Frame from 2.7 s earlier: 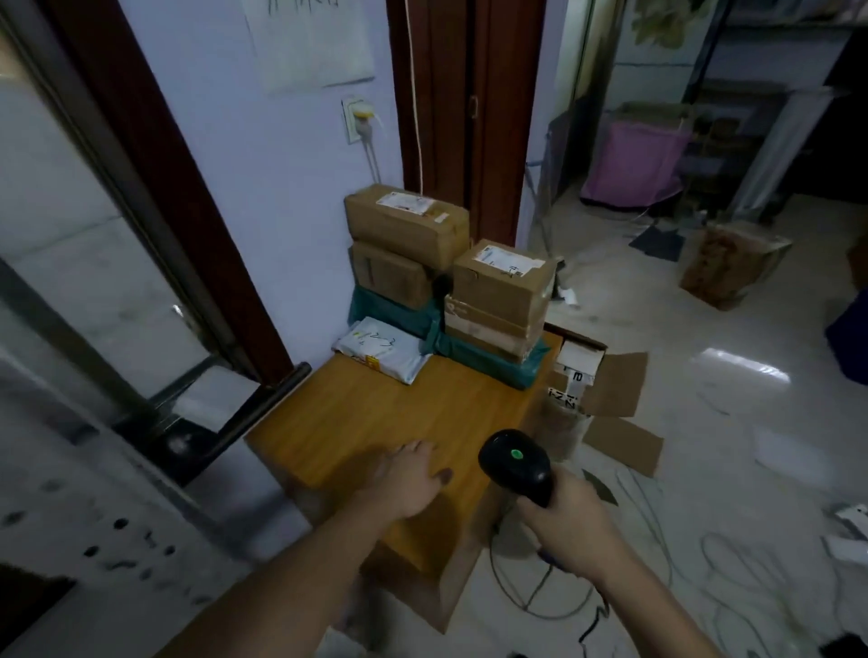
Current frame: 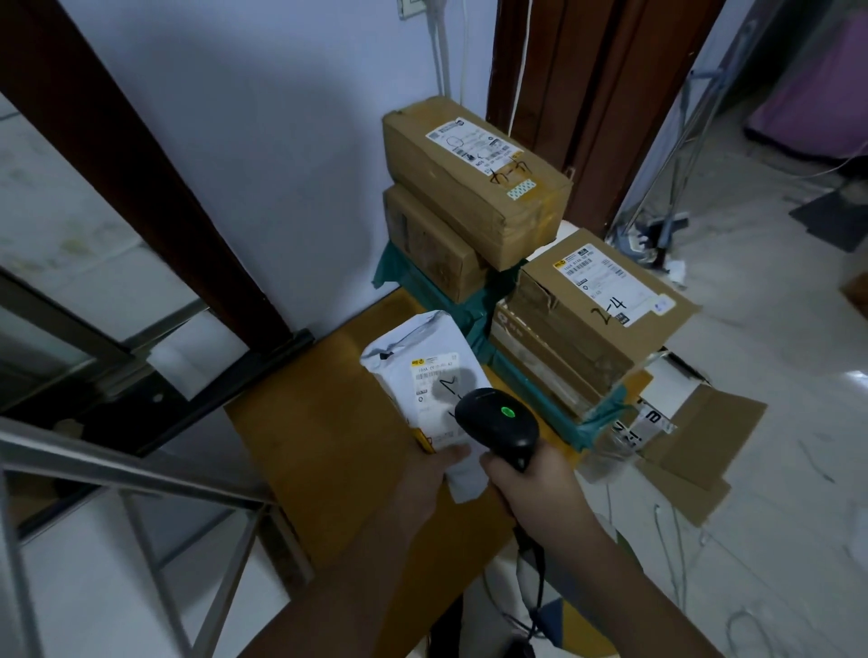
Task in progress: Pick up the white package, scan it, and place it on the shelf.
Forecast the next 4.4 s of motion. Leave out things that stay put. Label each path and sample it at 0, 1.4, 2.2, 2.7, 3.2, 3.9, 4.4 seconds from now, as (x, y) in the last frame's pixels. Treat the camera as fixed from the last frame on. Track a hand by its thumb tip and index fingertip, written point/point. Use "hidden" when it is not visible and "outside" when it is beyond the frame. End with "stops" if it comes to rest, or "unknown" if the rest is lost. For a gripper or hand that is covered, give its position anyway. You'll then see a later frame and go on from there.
white plastic mailer package: (431, 393) outside hidden outside outside outside outside

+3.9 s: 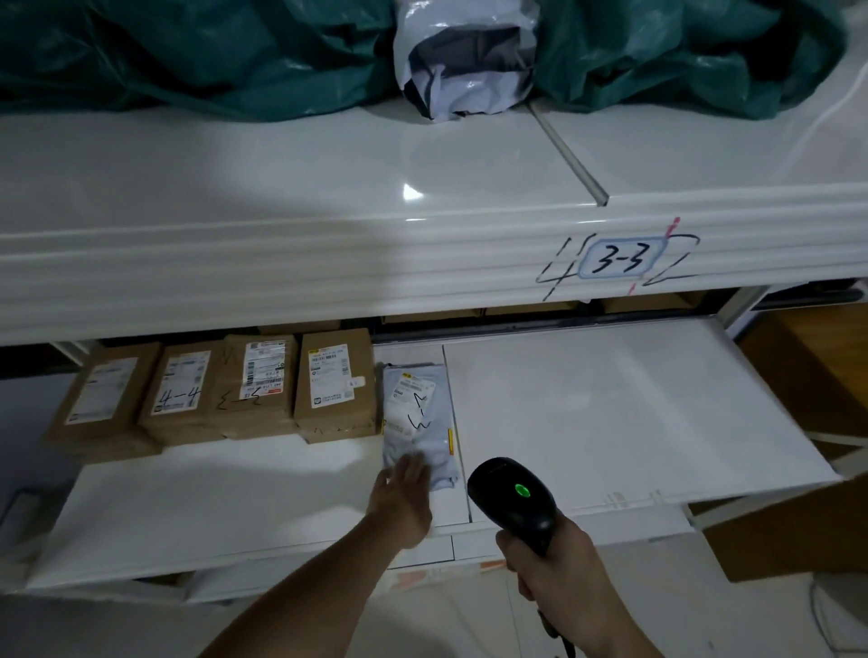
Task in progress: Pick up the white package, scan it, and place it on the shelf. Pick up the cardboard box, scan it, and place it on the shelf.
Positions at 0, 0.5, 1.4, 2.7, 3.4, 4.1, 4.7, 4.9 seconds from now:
black handheld barcode scanner: (514, 502) (617, 506) outside outside outside outside outside outside
white plastic mailer package: (418, 423) (408, 386) hidden hidden hidden hidden hidden hidden
left hand: (421, 502)/(425, 459) (483, 449)/(474, 404) outside outside outside outside outside outside
right hand: (506, 542)/(513, 545) (603, 549)/(610, 557) outside outside outside outside outside outside

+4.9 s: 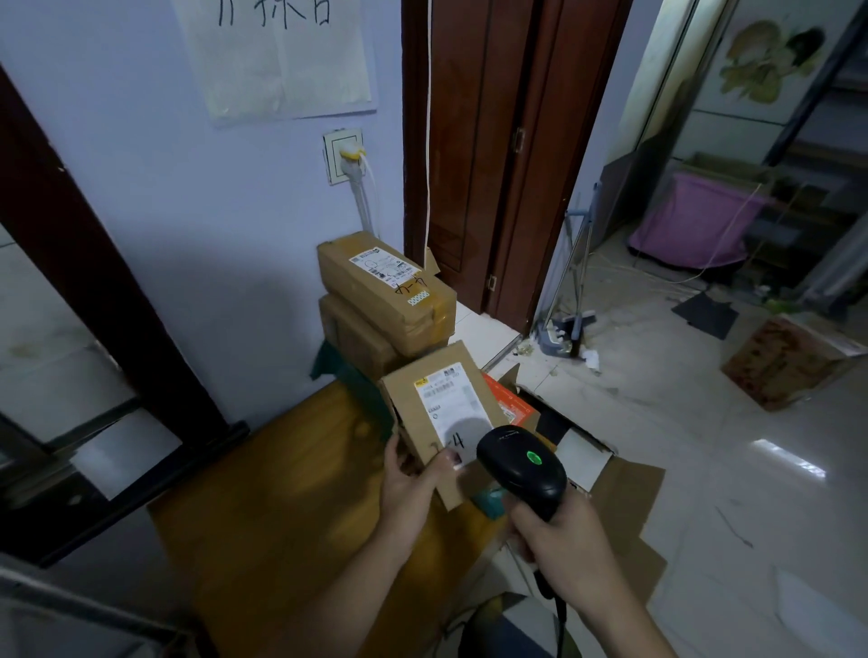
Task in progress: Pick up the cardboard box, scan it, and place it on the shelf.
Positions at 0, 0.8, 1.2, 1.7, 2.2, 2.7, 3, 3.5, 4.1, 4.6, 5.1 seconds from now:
black handheld barcode scanner: (523, 469) outside outside hidden hidden hidden hidden hidden hidden hidden hidden
plain cardboard box marked 2-4: (445, 418) (278, 610) outside hidden hidden hidden hidden hidden hidden hidden hidden
left hand: (453, 458)/(407, 428) (265, 642)/(246, 615) outside unknown
right hand: (509, 508)/(519, 529) outside outside unknown

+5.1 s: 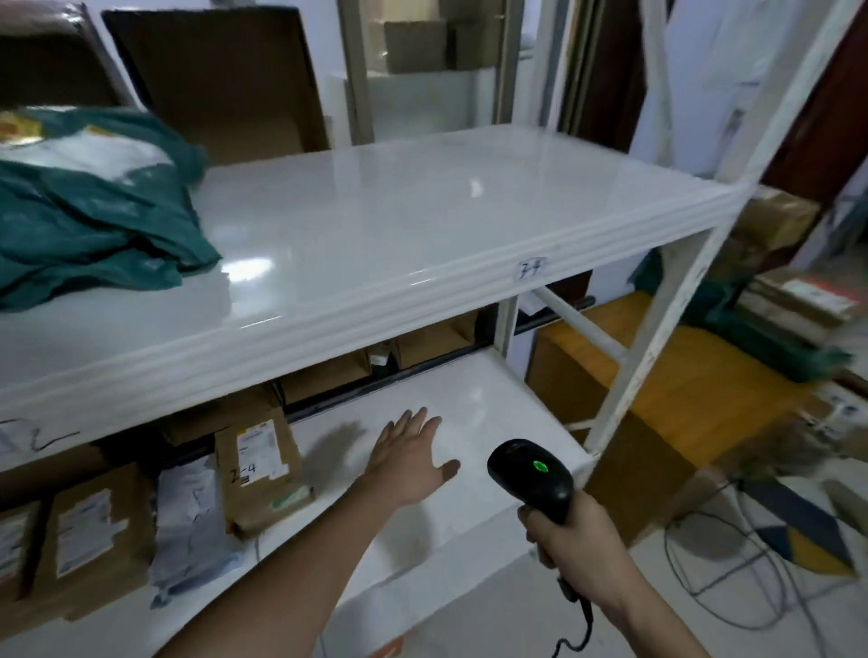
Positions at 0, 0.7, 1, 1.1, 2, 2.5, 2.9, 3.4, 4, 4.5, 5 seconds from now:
black handheld barcode scanner: (532, 479) outside outside outside outside outside outside outside outside outside outside
left hand: (458, 457)/(437, 410) (814, 440)/(776, 395) (830, 394)/(806, 363) (838, 379)/(812, 351) (851, 308)/(806, 314) (835, 299)/(789, 328) (821, 315)/(790, 327) (827, 312)/(771, 320) (852, 321)/(780, 310) (843, 332)/(785, 326) (843, 300)/(777, 322)
right hand: (527, 517)/(531, 520) outside outside outside outside outside outside outside outside outside outside

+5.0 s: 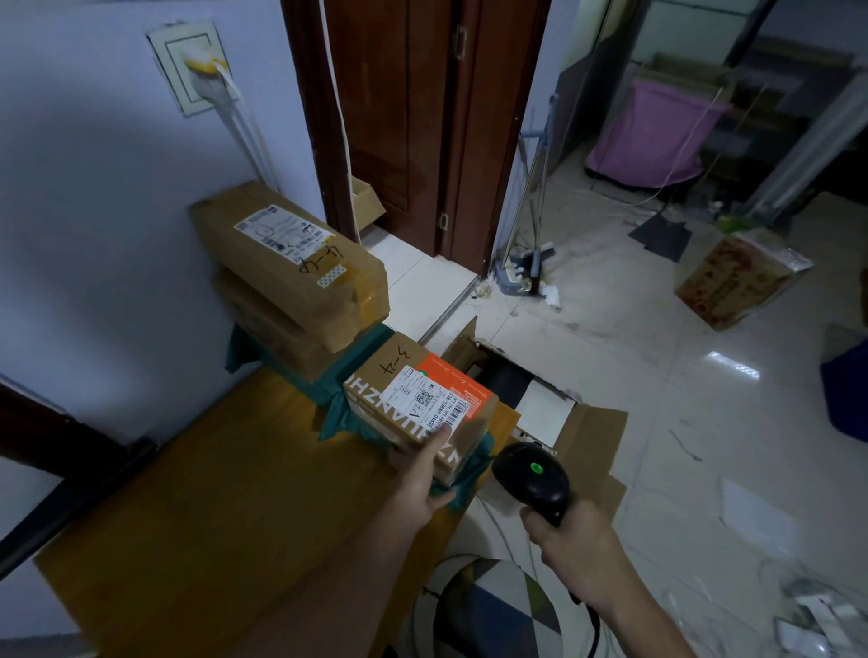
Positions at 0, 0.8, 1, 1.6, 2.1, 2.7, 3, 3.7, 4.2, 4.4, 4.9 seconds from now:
black handheld barcode scanner: (532, 480) (517, 484) (522, 502) outside hidden hidden hidden hidden hidden hidden hidden
cardboard box with orange patch marked 3-4: (420, 403) (404, 418) (401, 426) outside hidden hidden hidden hidden hidden hidden hidden
left hand: (455, 426)/(406, 438) (415, 455)/(408, 464) (410, 460)/(401, 464) outside outside unknown
right hand: (525, 516)/(529, 512) (504, 519)/(511, 521) (511, 541)/(521, 555) outside unknown

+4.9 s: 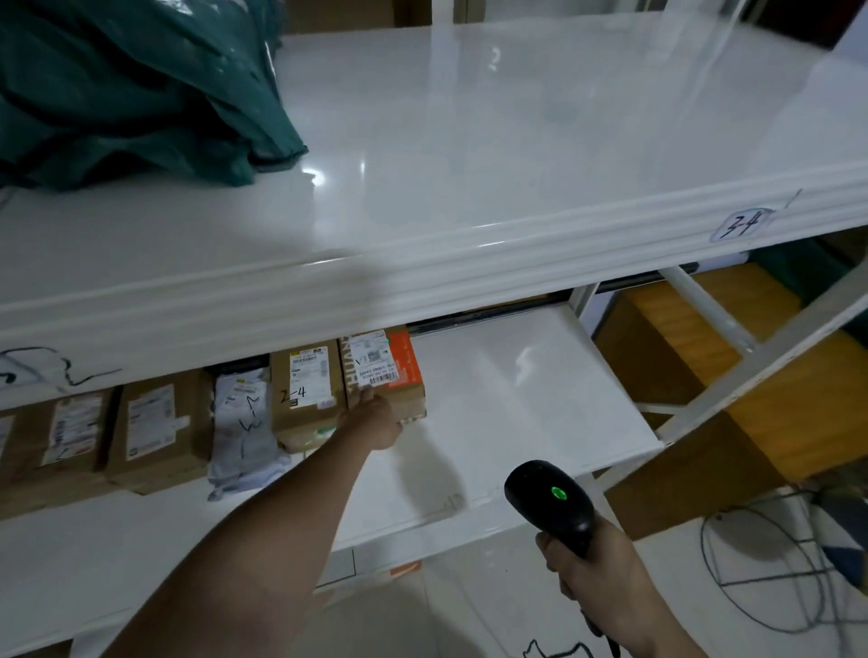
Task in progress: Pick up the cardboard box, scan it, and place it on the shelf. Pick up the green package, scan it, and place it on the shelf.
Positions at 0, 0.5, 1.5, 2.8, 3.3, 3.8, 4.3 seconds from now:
black handheld barcode scanner: (552, 505) (820, 512) outside outside outside outside outside
cardboard box with orange patch marked 3-4: (382, 372) (418, 382) hidden hidden hidden hidden hidden
left hand: (400, 421)/(378, 392) (643, 439)/(640, 382) outside unknown
right hand: (545, 547)/(550, 546) (796, 552)/(798, 547) outside outside outside outside outside

